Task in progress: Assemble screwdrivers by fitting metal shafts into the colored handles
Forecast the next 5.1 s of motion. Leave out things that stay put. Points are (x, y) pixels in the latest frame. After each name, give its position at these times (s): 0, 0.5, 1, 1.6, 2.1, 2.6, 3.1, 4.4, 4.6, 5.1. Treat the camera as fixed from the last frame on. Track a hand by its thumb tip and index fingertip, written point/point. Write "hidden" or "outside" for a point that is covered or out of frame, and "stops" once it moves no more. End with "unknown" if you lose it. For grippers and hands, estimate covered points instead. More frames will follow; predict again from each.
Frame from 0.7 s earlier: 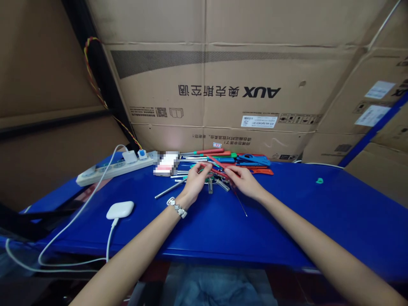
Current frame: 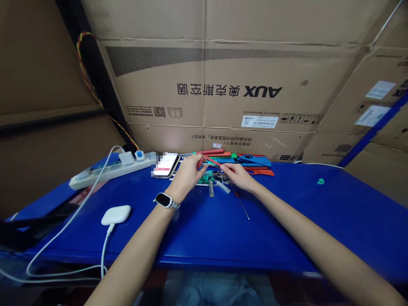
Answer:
red plastic handle shell: (215, 163) (216, 164) (222, 158) (225, 164) (252, 163) (248, 152) (245, 155) (253, 156) stops
red plastic handle shell: (200, 164) (172, 182) (172, 184) (217, 181) (245, 163) (247, 153) (244, 156) hidden hidden hidden
red handle with green trigger: hidden hidden hidden hidden hidden hidden hidden (228, 164) (219, 182) (216, 211)
silver metal shaft: hidden hidden hidden hidden hidden hidden hidden (188, 149) (182, 150) (204, 156)
left hand: (207, 166)/(207, 165) (205, 169)/(203, 174) (206, 174)/(204, 180) (222, 145)/(215, 151) (238, 142)/(235, 145) (240, 165)/(243, 166) (236, 165)/(237, 167) (196, 155)/(195, 158) (195, 153)/(195, 159) (209, 163)/(207, 170)
right hand: (219, 166)/(222, 175) (219, 167)/(221, 176) (225, 159)/(223, 167) (227, 172)/(222, 163) (253, 169)/(248, 155) (256, 155)/(251, 147) (251, 159)/(247, 153) (231, 167)/(227, 166) (221, 181)/(218, 180) (205, 175)/(201, 184)

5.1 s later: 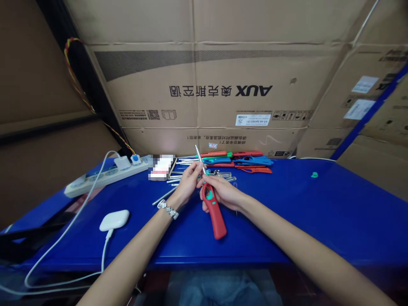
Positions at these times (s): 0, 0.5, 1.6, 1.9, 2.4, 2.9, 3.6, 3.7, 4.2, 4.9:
red handle with green trigger: (214, 211) (229, 208) (234, 201) (233, 202) (226, 199) (224, 196) (214, 178) (213, 175) (209, 175) (217, 172)
silver metal shaft: (200, 157) (199, 158) (219, 157) (216, 158) (213, 152) (209, 152) (191, 144) (189, 148) (181, 158) (182, 158)
left hand: (204, 164)/(203, 170) (209, 167)/(208, 174) (199, 167)/(202, 162) (195, 165)/(200, 164) (218, 174)/(216, 165) (220, 182)/(214, 166) (212, 175)/(207, 161) (213, 177)/(207, 162) (211, 178)/(208, 170) (203, 159)/(206, 161)
right hand: (201, 176)/(198, 185) (208, 173)/(204, 184) (224, 170)/(219, 175) (223, 172)/(214, 175) (214, 179)/(212, 166) (209, 184)/(214, 164) (212, 184)/(210, 177) (212, 182)/(211, 176) (211, 181)/(207, 178) (220, 182)/(215, 175)

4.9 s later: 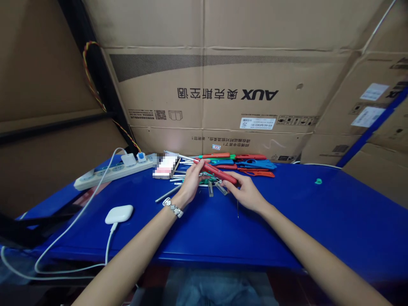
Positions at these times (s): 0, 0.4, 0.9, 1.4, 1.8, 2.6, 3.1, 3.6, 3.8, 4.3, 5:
red handle with green trigger: (220, 173) (215, 183) (211, 204) (215, 204) (215, 202) (214, 201) (215, 201) (214, 200) (214, 200) (214, 200) (209, 201)
small purple-handled screwdriver: (238, 208) (238, 208) (238, 202) (237, 198) (240, 189) (228, 183) (227, 182) (227, 183) (225, 182) (226, 181) (227, 179)
silver metal shaft: (186, 157) (185, 165) (160, 206) (156, 207) stops
left hand: (206, 160)/(209, 162) (208, 168)/(205, 181) (213, 212)/(212, 202) (213, 204)/(211, 204) (210, 200)/(212, 198) (223, 207)/(221, 199) (225, 206)/(220, 198) (224, 205)/(221, 197) (223, 205)/(222, 197) (223, 206)/(222, 195) (235, 172)/(226, 171)
right hand: (222, 183)/(217, 175) (220, 182)/(218, 187) (217, 195)/(217, 204) (235, 193)/(243, 198) (233, 182)/(238, 187) (225, 184)/(228, 179) (224, 183)/(223, 177) (221, 181)/(222, 179) (219, 182)/(226, 179) (222, 182)/(221, 182) (222, 181)/(226, 178)

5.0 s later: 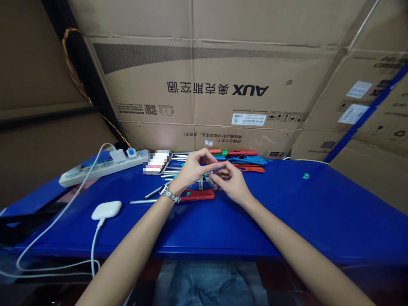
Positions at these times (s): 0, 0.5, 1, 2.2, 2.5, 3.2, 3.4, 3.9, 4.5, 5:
left hand: (223, 166)/(215, 166) (217, 166)/(218, 166) (220, 167)/(224, 166) (223, 166)/(216, 167) (221, 166)/(222, 166) (221, 165)/(216, 164) (219, 165)/(221, 165) (218, 165)/(218, 166) (219, 165)/(213, 165) (220, 165)/(216, 163)
right hand: (211, 176)/(216, 173) (212, 176)/(211, 174) (211, 176)/(210, 176) (209, 175)/(213, 173) (210, 175)/(209, 174) (209, 174)/(212, 174) (211, 174)/(208, 177) (209, 175)/(208, 178) (209, 175)/(210, 173) (208, 177)/(213, 175)

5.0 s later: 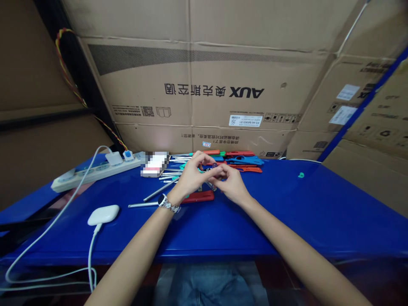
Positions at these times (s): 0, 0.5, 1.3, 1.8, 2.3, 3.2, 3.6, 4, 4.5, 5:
red handle with green trigger: (198, 197) (203, 199) (201, 199) (198, 200) (201, 200) (200, 200) (201, 201) (196, 203) (193, 201) (192, 203)
small purple-handled screwdriver: (213, 177) (231, 184) (219, 188) hidden hidden hidden hidden hidden hidden hidden
silver metal shaft: (143, 205) (141, 205) (143, 204) (141, 205) (142, 204) (142, 207) (142, 207) (138, 216) (136, 210) (134, 216)
left hand: (219, 167)/(215, 164) (212, 195)/(212, 195) (209, 195)/(211, 198) (207, 194)/(210, 196) (207, 195)/(210, 197) (207, 195)/(211, 196) (208, 196)/(211, 197) (209, 197)/(211, 197) (207, 197)/(204, 190) (207, 203)/(201, 200)
right hand: (207, 178)/(212, 177) (223, 179)/(229, 185) (215, 194)/(213, 186) (211, 200)/(211, 193) (211, 202)/(211, 195) (212, 201)/(212, 195) (210, 200)/(211, 195) (210, 201)/(211, 196) (209, 199)/(211, 194) (209, 192)/(214, 196)

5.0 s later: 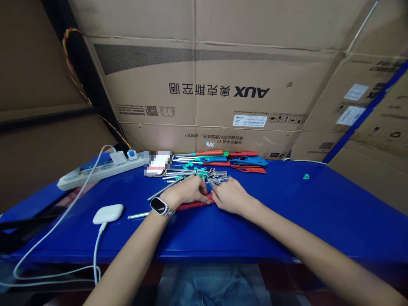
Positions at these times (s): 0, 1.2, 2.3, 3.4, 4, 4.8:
red handle with green trigger: (196, 203) (190, 203) (209, 169) (206, 163) (212, 155) (238, 168)
red plastic handle half: hidden hidden (208, 172) (184, 182) (173, 178) (234, 166)
left hand: (211, 203)/(205, 200) (192, 168)/(187, 176) (205, 165)/(204, 165) (194, 161)/(191, 160) (208, 174)/(205, 177) (226, 143)/(226, 148)
right hand: (212, 193)/(217, 196) (192, 211)/(193, 199) (209, 167)/(209, 170) (209, 165)/(204, 163) (215, 161)/(211, 159) (236, 174)/(234, 162)

